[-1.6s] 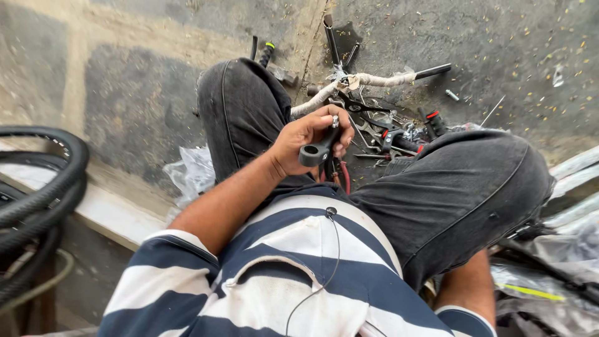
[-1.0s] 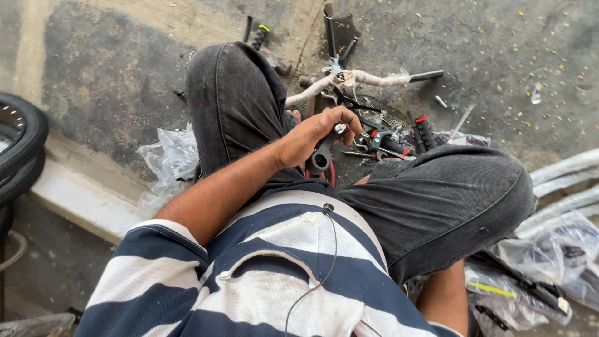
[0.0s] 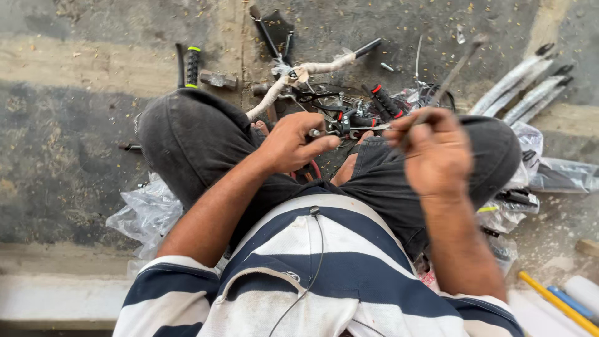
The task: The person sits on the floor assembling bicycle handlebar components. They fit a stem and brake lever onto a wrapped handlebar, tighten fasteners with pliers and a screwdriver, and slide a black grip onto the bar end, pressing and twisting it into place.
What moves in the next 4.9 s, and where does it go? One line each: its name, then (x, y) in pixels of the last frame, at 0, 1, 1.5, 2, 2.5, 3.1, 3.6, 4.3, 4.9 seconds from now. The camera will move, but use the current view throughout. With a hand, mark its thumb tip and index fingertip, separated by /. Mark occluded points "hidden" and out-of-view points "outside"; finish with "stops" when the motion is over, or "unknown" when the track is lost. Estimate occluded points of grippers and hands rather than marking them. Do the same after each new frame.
black brake lever: (312, 138) (328, 170) (314, 169) (312, 177) (309, 170) (308, 167) (304, 163) (304, 166) (298, 148)
long wooden-handled screwdriver: (442, 91) (372, 155) (367, 165) (353, 187) (329, 176) (336, 175) (334, 175) (343, 168) (383, 126)
left hand: (335, 143)/(317, 139) (335, 172)/(330, 169) (331, 177)/(323, 165) (327, 185)/(307, 180) (326, 170)/(309, 172) (324, 166)/(306, 173) (322, 161)/(302, 169) (320, 166)/(304, 168) (322, 150)/(300, 153)
right hand: (422, 123)/(422, 112) (342, 162)/(351, 149) (394, 166)/(398, 155) (391, 200)/(364, 182) (361, 196)/(345, 177) (362, 193)/(347, 176) (357, 184)/(348, 178) (364, 173)/(355, 166) (400, 140)/(395, 127)

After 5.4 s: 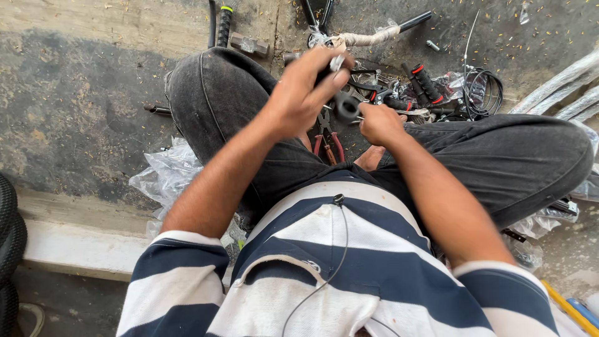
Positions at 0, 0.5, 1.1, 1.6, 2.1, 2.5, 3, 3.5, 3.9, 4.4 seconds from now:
black brake lever: (341, 89) (336, 24) (336, 24) (337, 79) (343, 91) (346, 85) (344, 81) (352, 53) (344, 41) (338, 20)
long wooden-handled screwdriver: (361, 119) (337, 135) stops
red-handled pliers: (327, 140) (321, 114) (344, 106) (410, 94) (357, 110) (394, 102) (404, 92) (341, 132) (335, 123) (337, 124)
left hand: (343, 78)/(344, 66) outside outside (355, 74)/(357, 72) (358, 83)/(370, 83) (356, 76)/(357, 73) (355, 78)/(354, 74) (355, 74)/(357, 51) (349, 62)/(346, 35) (341, 33)/(335, 10)
right hand: (366, 116)/(363, 109) (324, 131)/(328, 115) (342, 110)/(335, 96) (387, 103)/(390, 88) (366, 115)/(371, 92) (385, 108)/(390, 94) (388, 99)/(396, 92) (346, 147)/(346, 133) (331, 123)/(337, 111) (348, 119)/(350, 113)

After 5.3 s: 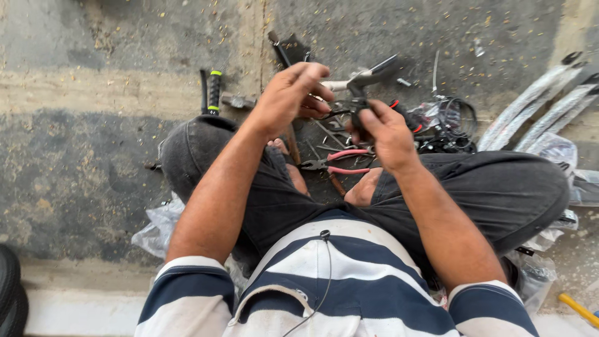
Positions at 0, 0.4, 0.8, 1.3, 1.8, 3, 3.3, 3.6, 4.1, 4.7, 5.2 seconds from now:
black brake lever: (360, 98) (375, 101) (323, 80) (312, 71) (309, 70) (313, 66) (315, 71) (317, 76) (318, 77) (319, 77) (310, 63)
long wooden-handled screwdriver: (331, 178) (331, 178) (331, 178) (331, 178) (331, 178) (366, 125) (359, 131) (356, 130) (354, 132) (349, 133) (336, 150)
red-handled pliers: (332, 163) (332, 163) (332, 163) (323, 160) (322, 166) (324, 136) stops
left hand: (320, 76)/(328, 76) (337, 102)/(340, 98) (341, 97)/(334, 91) (321, 76)/(312, 61) (321, 75)/(303, 64) (323, 76)/(299, 65) (328, 80)/(303, 70) (329, 83)/(305, 77) (330, 84)/(306, 76) (331, 84)/(307, 77) (324, 78)/(298, 62)
right hand: (364, 113)/(354, 107) (390, 117)/(365, 118) (333, 123)/(335, 108) (325, 157)/(326, 149) (319, 167)/(324, 160) (386, 157)/(392, 138) (375, 158)/(380, 137) (374, 157)/(379, 137) (371, 161)/(371, 144) (364, 160)/(367, 143) (341, 160)/(346, 155)

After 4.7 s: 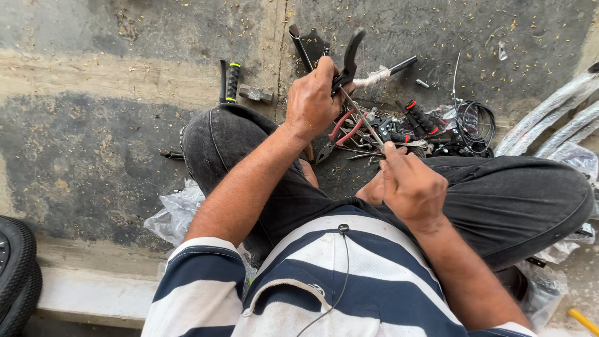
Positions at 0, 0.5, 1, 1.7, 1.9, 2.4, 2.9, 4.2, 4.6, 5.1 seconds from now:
black brake lever: (343, 75) (335, 61) (420, 123) (526, 105) (523, 100) (434, 108) (358, 74) (354, 43) (364, 58) (366, 66)
long wooden-handled screwdriver: (373, 133) (353, 149) (372, 173) (372, 173) (372, 173) (372, 173) (372, 173) (364, 126) (418, 150) (394, 149)
wrapped handlebar with stem: (359, 82) (359, 82) (359, 82) (335, 91) (338, 87) (368, 93) stops
left hand: (355, 83)/(332, 74) (347, 77)/(323, 59) (390, 124)/(404, 97) (318, 119)/(306, 104) (317, 108)/(310, 102) (403, 120)/(403, 99) (358, 80)/(355, 71) (332, 47)/(331, 46) (343, 60)/(344, 56) (344, 69)/(344, 64)
right hand: (384, 160)/(388, 144) (356, 160)/(362, 155) (400, 93)/(376, 95) (537, 93)/(495, 73) (529, 86)/(488, 67) (418, 90)/(395, 82) (358, 138)/(362, 126) (350, 135)/(345, 127) (395, 144)/(393, 127) (404, 162)/(400, 146)

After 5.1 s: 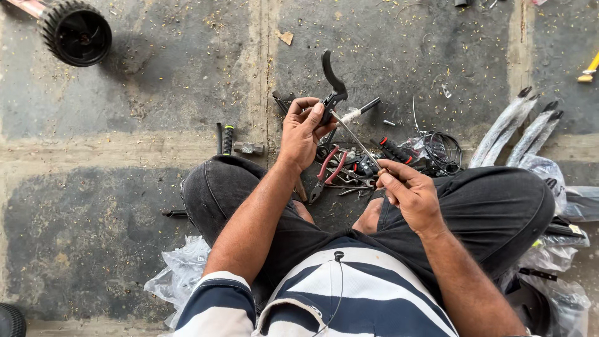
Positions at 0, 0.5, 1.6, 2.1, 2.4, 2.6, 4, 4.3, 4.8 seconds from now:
black brake lever: (333, 96) (340, 104) hidden (331, 205) stops
black brake lever: (364, 170) (364, 170) (364, 170) (360, 172) (380, 152) (376, 148) (337, 141) stops
long wooden-handled screwdriver: (367, 152) (373, 155) (425, 125) (359, 151) (376, 129) (415, 134) (376, 180) (376, 181) (380, 187)
left hand: (317, 106)/(317, 102) (328, 111)/(327, 107) (330, 182)/(326, 169) (340, 170)/(331, 159) (368, 170)/(352, 173) (369, 170)/(360, 166) (348, 148)/(332, 143) (348, 149)/(335, 144) (351, 154)/(336, 140)
right hand: (386, 177)/(379, 164) (386, 178)/(390, 165) (412, 142)/(421, 132) (367, 168)/(371, 157) (382, 151)/(392, 143) (386, 150)/(403, 153) (394, 205)/(392, 190) (396, 207)/(392, 195) (401, 210)/(400, 196)

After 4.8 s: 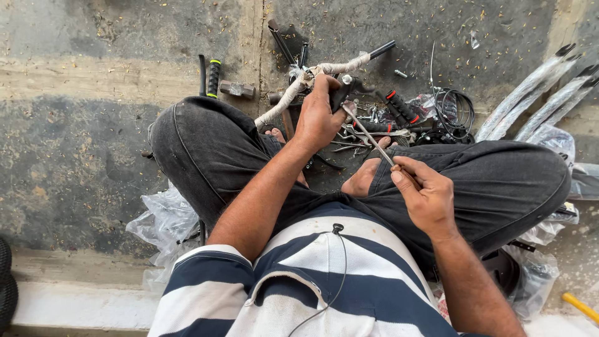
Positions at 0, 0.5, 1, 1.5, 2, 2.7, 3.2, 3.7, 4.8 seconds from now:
black brake lever: (342, 90) (343, 92) (343, 93) (337, 88) (337, 91) (421, 49) (425, 43) outside (527, 18)
long wooden-handled screwdriver: (378, 147) (376, 150) (379, 146) (375, 140) (350, 136) (329, 142) stops
wrapped handlebar with stem: (313, 73) (313, 73) (313, 73) (313, 73) (313, 73) (322, 53) (324, 74) (403, 11) (398, 20)
left hand: (351, 106)/(335, 87) (347, 104)/(335, 86) (347, 107)/(335, 88) (342, 102)/(328, 84) (347, 106)/(329, 86) (351, 70)/(351, 33) (339, 75)/(346, 67) (398, 23)/(408, 11) (447, 71)/(450, 62)
right hand: (396, 174)/(398, 159) (396, 170)/(389, 163) (397, 169)/(401, 157) (388, 160)/(391, 147) (351, 135)/(349, 128) (414, 48)/(402, 62) (417, 41)/(408, 48) outside (487, 7)/(475, 26)

